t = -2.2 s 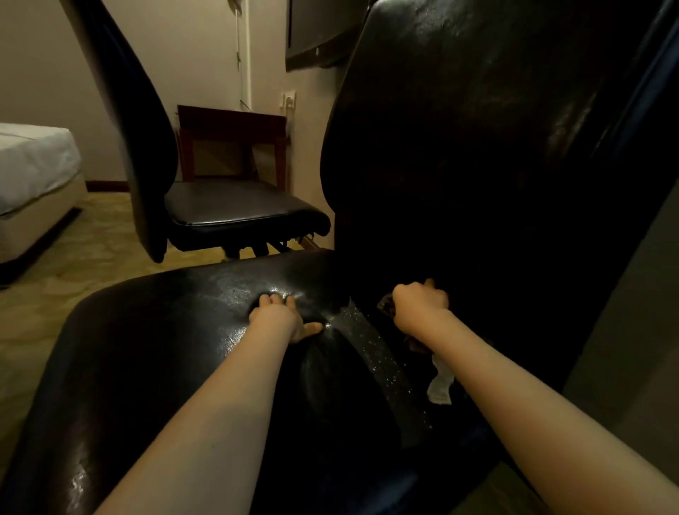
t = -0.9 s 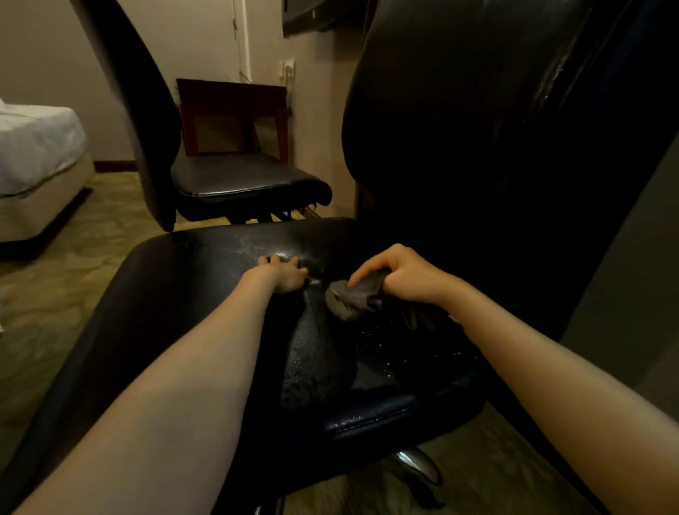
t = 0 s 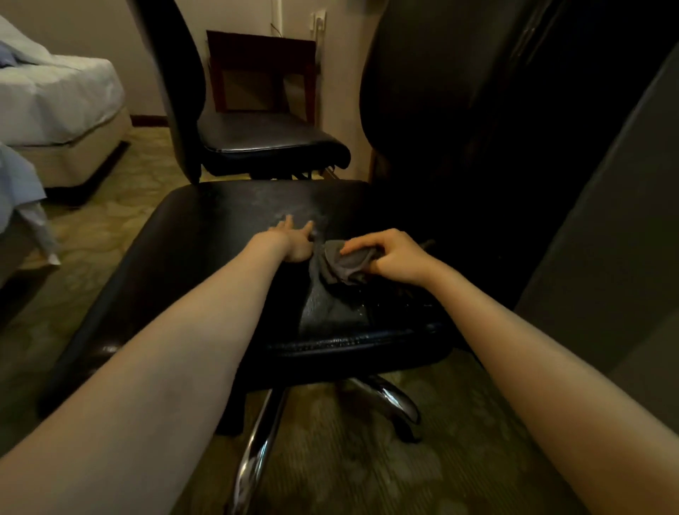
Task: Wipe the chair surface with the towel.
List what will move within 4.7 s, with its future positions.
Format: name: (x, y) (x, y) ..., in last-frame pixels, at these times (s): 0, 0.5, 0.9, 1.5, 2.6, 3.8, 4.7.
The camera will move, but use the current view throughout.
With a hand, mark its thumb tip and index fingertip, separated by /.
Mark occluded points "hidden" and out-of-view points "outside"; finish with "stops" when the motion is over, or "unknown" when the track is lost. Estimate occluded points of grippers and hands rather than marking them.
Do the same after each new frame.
gray-green towel with white tag: (352, 263) (338, 273) (378, 363) (368, 311) (400, 287) (423, 310) (454, 330)
left hand: (307, 246)/(305, 222) (295, 298)/(299, 267) (291, 300)/(302, 270) (318, 311)/(310, 294) (391, 329)/(368, 298) (358, 311)/(364, 304) (360, 314)/(386, 307)
right hand: (360, 269)/(339, 252) (364, 274)/(328, 263) (415, 338)/(359, 351) (398, 312)/(354, 298) (407, 268)/(410, 248) (438, 303)/(422, 265) (487, 343)/(464, 303)

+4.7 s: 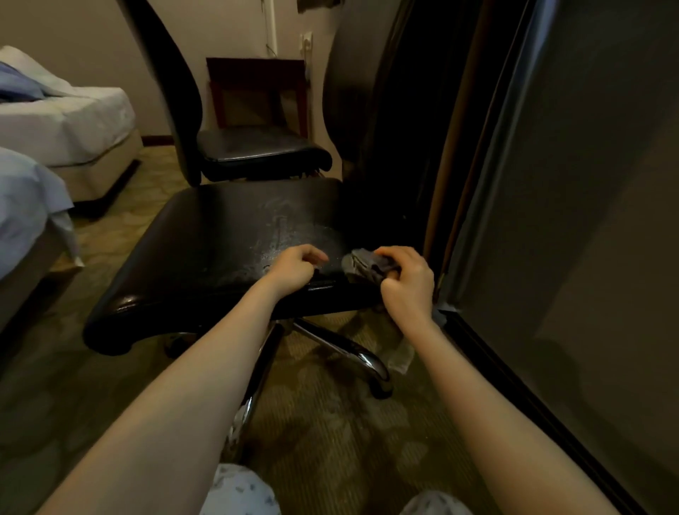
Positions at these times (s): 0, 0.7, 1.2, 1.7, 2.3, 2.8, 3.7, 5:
gray-green towel with white tag: (369, 269) (372, 275) (390, 257) (368, 249) (364, 234) (426, 329) (365, 266) (398, 199)
left hand: (309, 266)/(328, 260) (346, 242)/(343, 242) (416, 240)/(388, 226) (375, 232)/(362, 221) (361, 277)/(337, 258) (352, 282)/(334, 251) (349, 280)/(338, 255) (368, 269)/(372, 265)
right hand: (392, 276)/(376, 249) (401, 265)/(387, 254) (404, 242)/(386, 235) (402, 240)/(366, 263) (373, 254)/(368, 217) (410, 311)/(407, 300) (353, 237)/(369, 232) (389, 209)/(405, 176)

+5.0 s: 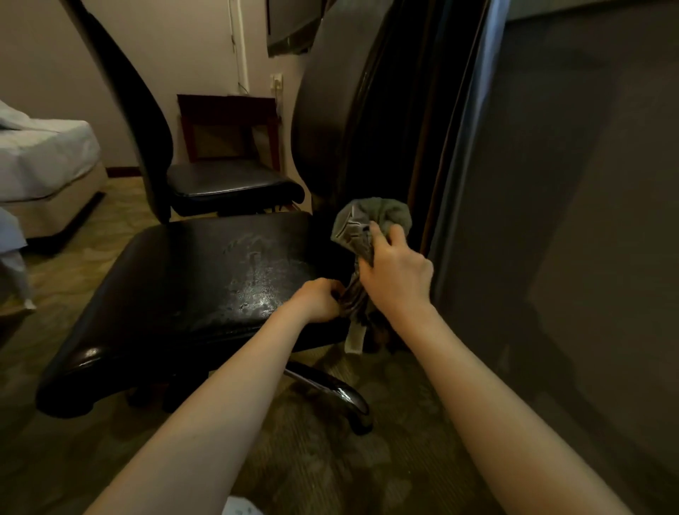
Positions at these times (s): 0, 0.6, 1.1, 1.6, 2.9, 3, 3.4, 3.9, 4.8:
gray-green towel with white tag: (368, 239) (356, 236) (353, 260) (380, 271) (357, 357) (350, 348) (330, 397) (365, 355) (463, 221)
left hand: (342, 305)/(347, 301) (324, 249)/(331, 234) (330, 314)/(312, 274) (325, 315)/(321, 274) (293, 305)/(311, 298) (289, 306)/(307, 298) (288, 313)/(302, 304) (315, 315)/(327, 307) (313, 72)/(337, 56)
right hand: (360, 249)/(373, 217) (348, 258)/(353, 229) (347, 259)/(354, 255) (376, 266)/(387, 239) (352, 352)/(351, 321) (345, 347)/(346, 319) (322, 401)/(318, 376) (369, 347)/(372, 342) (469, 181)/(465, 184)

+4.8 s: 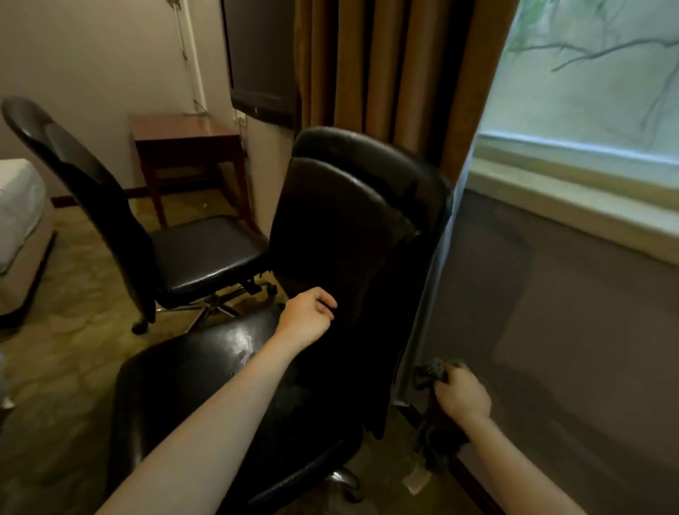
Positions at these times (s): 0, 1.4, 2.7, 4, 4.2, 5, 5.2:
gray-green towel with white tag: (437, 414) (578, 421) outside outside outside outside outside
black leather office chair: (302, 345) (244, 388) outside outside outside outside outside
left hand: (316, 317)/(336, 307) (422, 244)/(414, 204) outside outside outside outside outside
right hand: (440, 380)/(436, 367) (511, 323)/(477, 240) outside outside outside outside outside

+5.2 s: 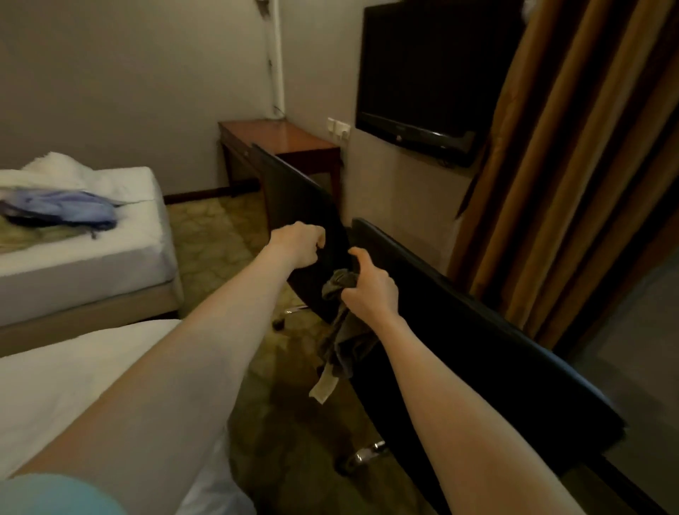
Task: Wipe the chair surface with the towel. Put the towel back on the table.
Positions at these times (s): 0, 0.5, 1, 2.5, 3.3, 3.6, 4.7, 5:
gray-green towel with white tag: (344, 324) (272, 241) (206, 196) (180, 123) (197, 110) (196, 110) (215, 97) (225, 98)
left hand: (309, 250)/(321, 243) (261, 197)/(261, 224) (195, 181)/(193, 191) (169, 111)/(163, 110) (182, 98)/(182, 95) (182, 98)/(181, 98) (208, 88)/(203, 86) (220, 90)/(216, 88)
right hand: (348, 288)/(350, 244) (272, 214)/(272, 194) (196, 188)/(218, 163) (185, 111)/(186, 110) (198, 96)/(205, 105) (200, 100)/(201, 100) (221, 92)/(222, 91) (230, 93)/(232, 92)

